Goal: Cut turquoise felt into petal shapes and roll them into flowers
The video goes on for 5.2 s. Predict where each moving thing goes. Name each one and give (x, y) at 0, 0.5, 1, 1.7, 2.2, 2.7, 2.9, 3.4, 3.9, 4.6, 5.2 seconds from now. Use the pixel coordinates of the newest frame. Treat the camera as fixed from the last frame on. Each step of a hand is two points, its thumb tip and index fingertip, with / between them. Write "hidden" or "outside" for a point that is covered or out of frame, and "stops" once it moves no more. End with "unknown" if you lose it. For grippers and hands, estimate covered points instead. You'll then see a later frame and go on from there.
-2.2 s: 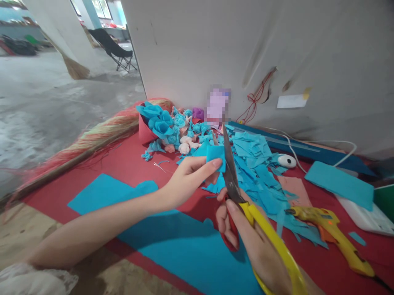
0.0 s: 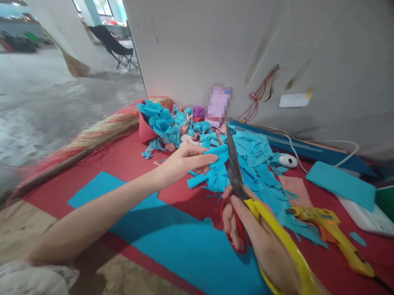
scissors with red and yellow handles: (243, 198) (249, 193) (249, 178) (271, 179) (272, 179) (249, 196) (241, 202) (241, 202) (241, 202) (247, 203) (244, 197)
small folded turquoise felt piece: (217, 155) (213, 158) (219, 177) (228, 210) (227, 181) (212, 153) (212, 157) (214, 162) (219, 160) (219, 155) (215, 149)
left hand: (219, 158)/(200, 174) (216, 160)/(196, 171) (214, 195)/(201, 202) (241, 202)/(209, 215) (238, 195)/(218, 217) (222, 162)/(211, 182) (222, 165)/(208, 184) (224, 168)/(212, 188) (227, 168)/(219, 191) (224, 160)/(217, 184) (216, 152)/(206, 170)
right hand: (229, 193)/(224, 199) (231, 187)/(239, 225) (228, 181)/(231, 177) (235, 202)/(244, 181) (249, 178)/(246, 175) unknown

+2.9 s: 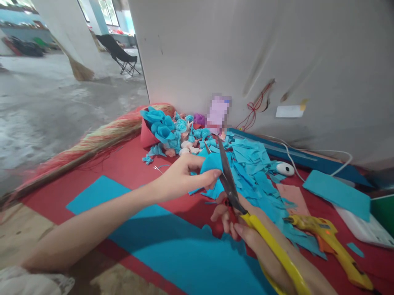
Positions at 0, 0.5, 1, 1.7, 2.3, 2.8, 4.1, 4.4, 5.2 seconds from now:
scissors with red and yellow handles: (239, 210) (239, 210) (240, 209) (245, 211) (242, 204) (254, 186) (245, 197) (263, 184) (237, 203)
small folded turquoise felt piece: (212, 165) (214, 170) (218, 168) (219, 163) (215, 157) (215, 167) (226, 224) (218, 198) (203, 143)
left hand: (221, 173)/(208, 191) (223, 176)/(212, 195) (226, 176)/(219, 198) (223, 168)/(216, 191) (216, 160)/(206, 177) (219, 170)/(206, 183) (229, 223)/(209, 224) (226, 179)/(209, 191) (202, 141)/(198, 155)
right hand: (227, 214)/(217, 209) (225, 210)/(215, 209) (227, 204)/(218, 214) (231, 204)/(224, 214) (228, 198)/(225, 216) (237, 180)/(245, 211) (228, 214)/(228, 196) (243, 183)/(236, 183) (232, 211)/(217, 213)

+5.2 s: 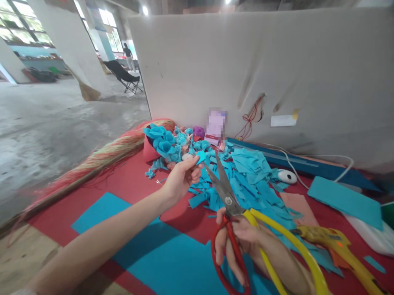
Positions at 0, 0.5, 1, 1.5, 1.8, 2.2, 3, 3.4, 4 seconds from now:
scissors with red and yellow handles: (237, 216) (234, 219) (236, 220) (238, 224) (259, 220) (263, 213) (255, 219) (248, 218) (249, 211)
small folded turquoise felt piece: (202, 157) (210, 163) (212, 167) (211, 168) (208, 163) (223, 188) (233, 223) (231, 216) (235, 214)
left hand: (200, 155)/(198, 169) (206, 165)/(202, 187) (210, 170)/(208, 190) (209, 168)/(201, 188) (209, 165)/(200, 182) (225, 189)/(215, 208) (234, 219)/(213, 232) (233, 204)/(210, 234) (234, 206)/(220, 232)
right hand: (232, 224)/(219, 228) (221, 222)/(212, 230) (231, 214)/(217, 226) (229, 222)/(222, 240) (248, 209)/(236, 229) (233, 213)/(238, 220) (235, 221)/(268, 260) (237, 222)/(272, 252) (244, 213)/(280, 246)

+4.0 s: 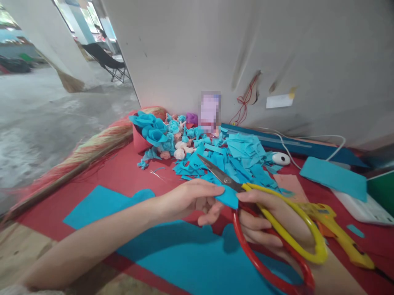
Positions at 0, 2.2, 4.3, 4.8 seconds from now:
scissors with red and yellow handles: (241, 193) (248, 193) (254, 189) (253, 190)
small folded turquoise felt piece: (227, 197) (239, 222) (236, 211) (235, 206)
left hand: (226, 189)/(211, 216) (223, 209)/(220, 212) (234, 201)/(215, 230) (232, 199)/(215, 225)
right hand: (236, 195)/(272, 224) (229, 203)/(239, 215) (242, 197)/(256, 243) unknown

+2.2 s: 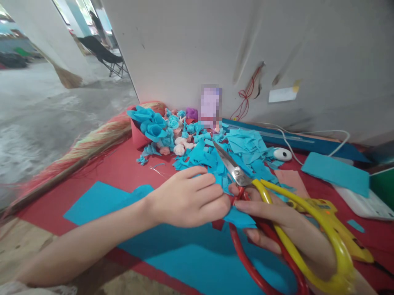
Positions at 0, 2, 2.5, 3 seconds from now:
small folded turquoise felt piece: (239, 217) (237, 206) (235, 201) (235, 201)
left hand: (223, 204)/(220, 208) (235, 196)/(215, 226) (233, 194)/(215, 220) (232, 193)/(213, 221)
right hand: (230, 198)/(240, 210) (243, 192)/(258, 239) unknown

